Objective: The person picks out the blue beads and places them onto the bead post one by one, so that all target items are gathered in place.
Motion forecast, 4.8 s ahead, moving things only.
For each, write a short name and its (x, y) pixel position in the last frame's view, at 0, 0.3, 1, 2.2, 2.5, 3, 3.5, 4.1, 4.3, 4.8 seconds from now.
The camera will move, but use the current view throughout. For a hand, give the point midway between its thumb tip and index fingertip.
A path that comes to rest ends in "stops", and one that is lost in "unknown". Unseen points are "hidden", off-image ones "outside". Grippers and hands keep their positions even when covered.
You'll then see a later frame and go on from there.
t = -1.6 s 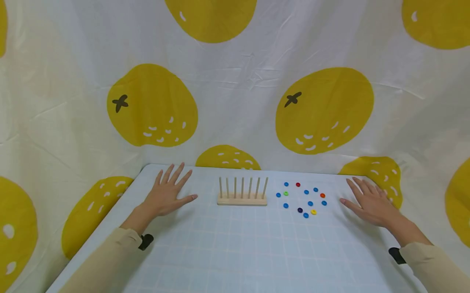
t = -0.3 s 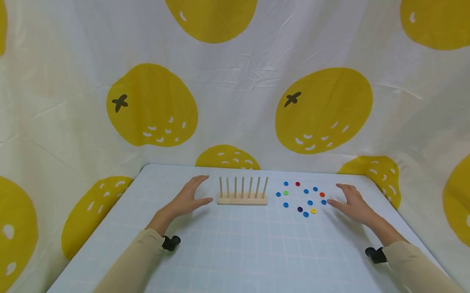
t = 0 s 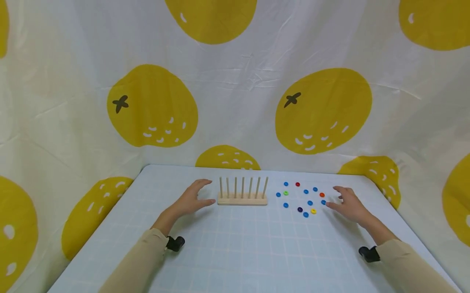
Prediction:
blue bead: (323, 203) (323, 203) (323, 203) (324, 202) (322, 199) (307, 192) (288, 189) (266, 186) (259, 185) (247, 183)
left hand: (211, 192) (213, 195) (217, 199) stops
right hand: (332, 198) (332, 201) (329, 205) (325, 207) (322, 204) (307, 194) (288, 192) (265, 189) (258, 188) (245, 187)

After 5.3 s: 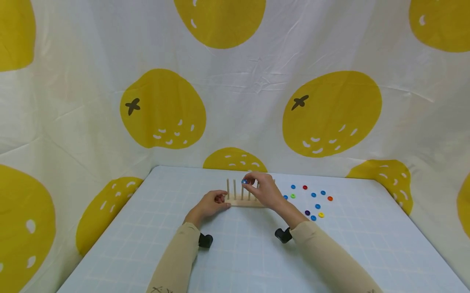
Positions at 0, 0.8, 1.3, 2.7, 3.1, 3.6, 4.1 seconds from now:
blue bead: (244, 181) (229, 178) (227, 180) (228, 198) stops
right hand: (241, 185) (227, 179) (226, 182) (231, 183) (239, 183) (264, 185) (293, 186)

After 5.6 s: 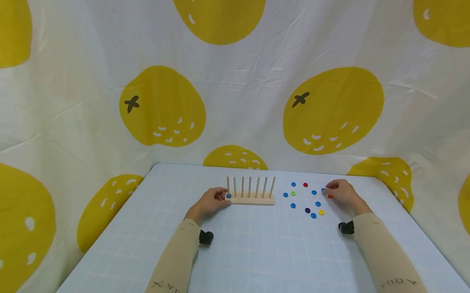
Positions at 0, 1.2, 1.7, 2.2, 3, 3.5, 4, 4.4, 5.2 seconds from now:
blue bead: (323, 190) (321, 182) (312, 179) (300, 179) (274, 177) (257, 177) (243, 177) (234, 176) (227, 176)
right hand: (328, 191) (322, 185) (313, 181) (300, 181) (273, 180) (256, 180) (241, 180) (232, 179) (226, 179)

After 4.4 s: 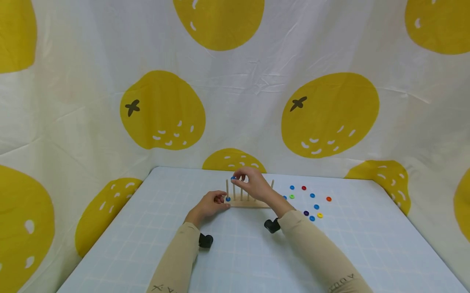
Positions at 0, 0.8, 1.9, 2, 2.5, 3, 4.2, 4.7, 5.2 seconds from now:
blue bead: (233, 178) (226, 178) (226, 182) (226, 182) (228, 197) stops
right hand: (231, 181) (225, 181) (225, 184) (225, 184) (226, 184) (238, 183) (301, 186) (316, 191) (316, 196)

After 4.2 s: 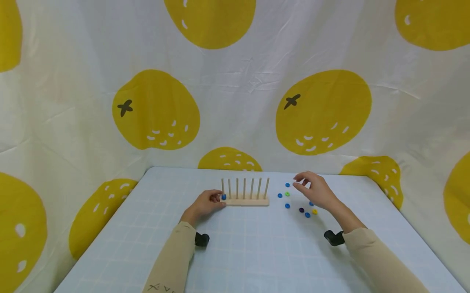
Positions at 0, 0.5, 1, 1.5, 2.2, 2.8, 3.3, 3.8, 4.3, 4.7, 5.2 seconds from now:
blue bead: (307, 192) (307, 192) (307, 192) (307, 192) (306, 193) (305, 190) (297, 185) (287, 185) (277, 185) (271, 185) (263, 182)
right hand: (295, 184) (310, 188) (311, 193) (310, 194) (309, 197) (307, 192) (299, 188) (288, 187) (277, 189) (271, 188) (263, 187)

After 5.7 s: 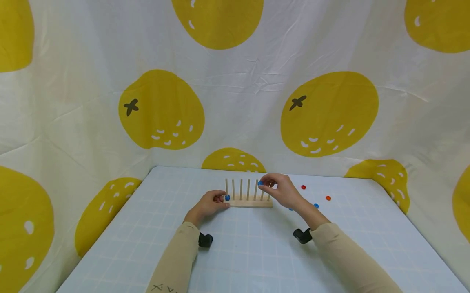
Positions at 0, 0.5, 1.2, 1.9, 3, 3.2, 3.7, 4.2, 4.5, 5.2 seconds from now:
blue bead: (260, 183) (250, 181) (239, 179) (230, 176) (226, 183) (226, 184) (226, 185) (227, 195) stops
right hand: (259, 187) (248, 185) (237, 181) (228, 179) (224, 185) (224, 186) (225, 187) (229, 184) (235, 183) (257, 179)

